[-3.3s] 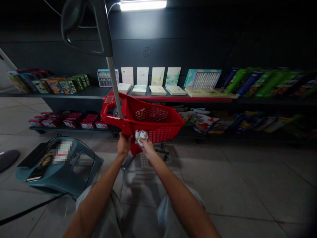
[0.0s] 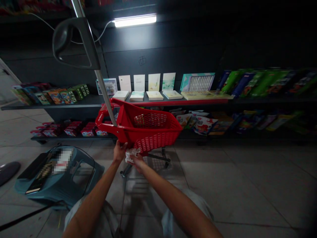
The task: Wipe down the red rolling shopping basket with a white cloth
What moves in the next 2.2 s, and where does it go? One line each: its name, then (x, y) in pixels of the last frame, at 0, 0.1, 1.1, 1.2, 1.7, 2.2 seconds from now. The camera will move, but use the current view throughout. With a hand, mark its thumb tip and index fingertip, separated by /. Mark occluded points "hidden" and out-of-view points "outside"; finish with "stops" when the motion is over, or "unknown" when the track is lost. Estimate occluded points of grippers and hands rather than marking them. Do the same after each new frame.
white cloth: (132, 155) (136, 150) (157, 143) (150, 144) (148, 138) (146, 132)
left hand: (127, 142)/(124, 141) (126, 142)/(123, 141) (124, 143)/(121, 142) (124, 143)/(122, 141) (124, 143)/(121, 141) (124, 142)/(115, 136)
right hand: (129, 155)/(132, 152) (137, 149)/(140, 147) (150, 144)/(154, 143) (146, 144)/(149, 143) unknown

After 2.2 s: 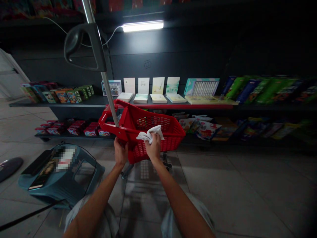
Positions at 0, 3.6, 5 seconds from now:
white cloth: (151, 134) (168, 137) (161, 137)
left hand: (127, 143)/(119, 136) (133, 145)/(136, 132) (133, 149)/(134, 136)
right hand: (148, 139)/(149, 133) (160, 141)/(166, 134) (163, 141)/(162, 136)

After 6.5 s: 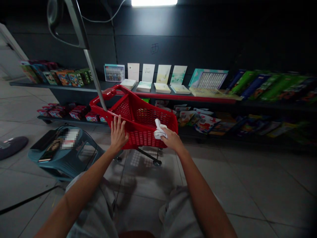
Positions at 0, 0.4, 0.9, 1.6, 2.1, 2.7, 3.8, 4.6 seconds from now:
red rolling shopping basket: (137, 123) (137, 123) (135, 125) (137, 127) (139, 126) (144, 126) stops
white cloth: (159, 130) (162, 133) (152, 142) (138, 152) (134, 157) hidden (146, 150) (147, 151)
left hand: (126, 133)/(126, 121) (133, 137)/(122, 124) (133, 132)/(120, 128) (133, 133)/(119, 126) (126, 131)/(122, 120) (132, 131)/(134, 125) (131, 134)/(134, 136) (128, 137)/(131, 139)
right hand: (162, 136)/(159, 127) (165, 137)/(163, 132) (153, 143)/(154, 142) (138, 149)/(135, 148) (135, 156)/(134, 157) unknown

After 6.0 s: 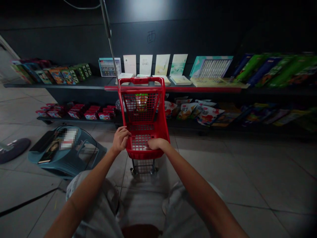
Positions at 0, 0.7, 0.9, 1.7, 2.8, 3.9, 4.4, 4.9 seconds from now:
white cloth: (147, 145) (134, 139) (135, 141) (139, 148) (139, 149) (142, 149) (143, 143) (148, 149)
left hand: (128, 136)/(131, 138) (132, 134)/(136, 125) (135, 132)/(139, 127) (140, 136)/(145, 132) (139, 137)/(141, 136) (138, 143)/(137, 144) (137, 137)/(136, 140) (138, 136)/(136, 141)
right hand: (146, 149)/(149, 149) (134, 147)/(132, 145) (135, 147)/(134, 145) (138, 162)/(138, 155) (139, 147)/(140, 148) (140, 142)/(145, 144) (141, 133)/(143, 138) (147, 148)/(148, 151)

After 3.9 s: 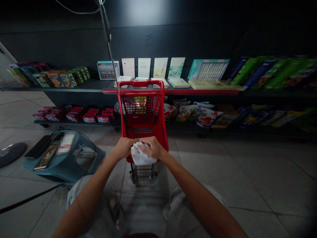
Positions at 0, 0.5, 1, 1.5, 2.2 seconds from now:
white cloth: (142, 154) (142, 147) (148, 154) (139, 155) (142, 154)
left hand: (138, 148)/(137, 148) (136, 141)/(135, 144) (138, 141)/(135, 146) (136, 142)/(134, 145) (131, 144)/(128, 147)
right hand: (139, 147)/(145, 149) (140, 138)/(143, 143) (147, 153)/(148, 155) (138, 154)/(140, 157) (145, 152)/(144, 152)

